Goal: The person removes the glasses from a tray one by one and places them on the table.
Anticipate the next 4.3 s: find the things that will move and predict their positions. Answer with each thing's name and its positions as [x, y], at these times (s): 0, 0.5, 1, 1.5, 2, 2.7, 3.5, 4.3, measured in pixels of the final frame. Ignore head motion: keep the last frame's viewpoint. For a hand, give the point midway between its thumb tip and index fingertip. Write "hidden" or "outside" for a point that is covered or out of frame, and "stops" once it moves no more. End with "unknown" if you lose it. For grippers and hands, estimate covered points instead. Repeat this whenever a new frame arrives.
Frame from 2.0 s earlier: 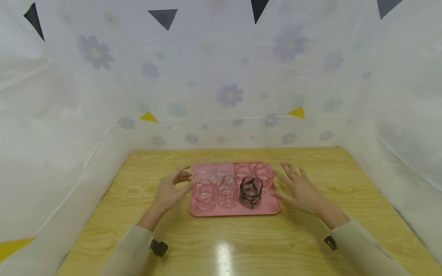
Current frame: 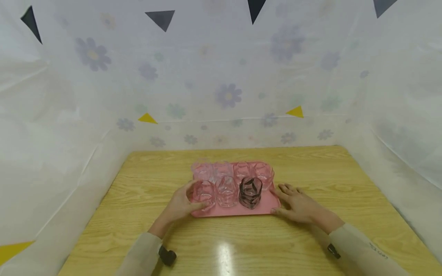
pink faceted glass: [204, 195] [202, 196] [195, 191] [180, 186] [163, 179] [145, 172] [133, 168] [128, 170]
left hand: [207, 192] [207, 193] [198, 188] [184, 182] [165, 174] [148, 166] [134, 163] [129, 166]

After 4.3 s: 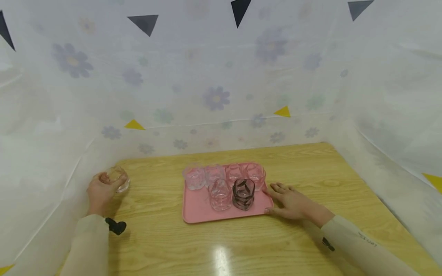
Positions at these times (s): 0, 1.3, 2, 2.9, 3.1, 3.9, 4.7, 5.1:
left hand: [117, 175] [112, 168] [156, 161] [192, 173] [194, 173] [197, 172] [197, 171] [194, 170]

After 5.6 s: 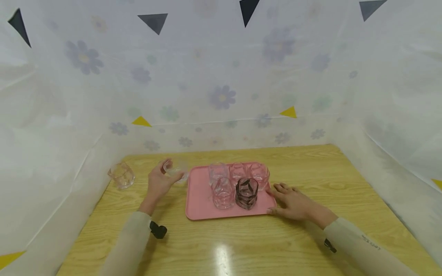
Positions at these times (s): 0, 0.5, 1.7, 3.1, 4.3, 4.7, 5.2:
clear faceted glass: [176, 172] [158, 172] [143, 176] stops
left hand: [180, 165] [161, 165] [145, 170] [142, 166] [212, 189] [221, 193] [224, 192]

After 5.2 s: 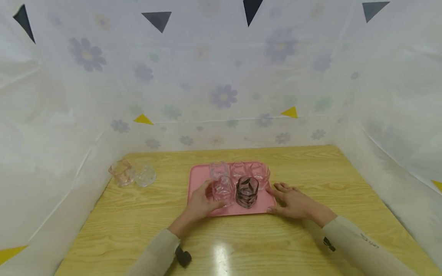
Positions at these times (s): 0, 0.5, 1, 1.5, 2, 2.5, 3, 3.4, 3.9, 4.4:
pink faceted glass: [223, 192] [223, 192] [220, 192] [199, 185] [180, 176] [170, 175] [166, 174] stops
left hand: [225, 191] [225, 190] [224, 191] [201, 184] [181, 175] [170, 173] [166, 173] [163, 173] [163, 172] [157, 166]

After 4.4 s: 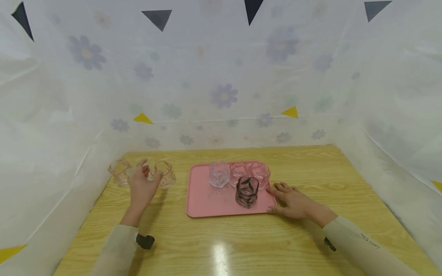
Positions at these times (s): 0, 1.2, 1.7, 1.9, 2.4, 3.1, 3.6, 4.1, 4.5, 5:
clear faceted glass: [220, 175] [220, 175] [220, 174] [220, 174] [220, 174] [219, 174] [211, 177] [196, 182] [182, 186] [163, 189]
left hand: [157, 165] [212, 170] [218, 171] [219, 170] [221, 171] [221, 172] [215, 173] [200, 179] [185, 183] [165, 189]

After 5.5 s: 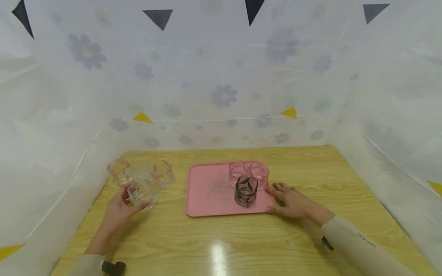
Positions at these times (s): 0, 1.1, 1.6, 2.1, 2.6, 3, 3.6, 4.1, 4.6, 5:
clear faceted glass: [143, 192] [111, 196] stops
left hand: [144, 191] [112, 194] [111, 194] [109, 192] [112, 184] [129, 179] [185, 184] [221, 193] [239, 191] [246, 190]

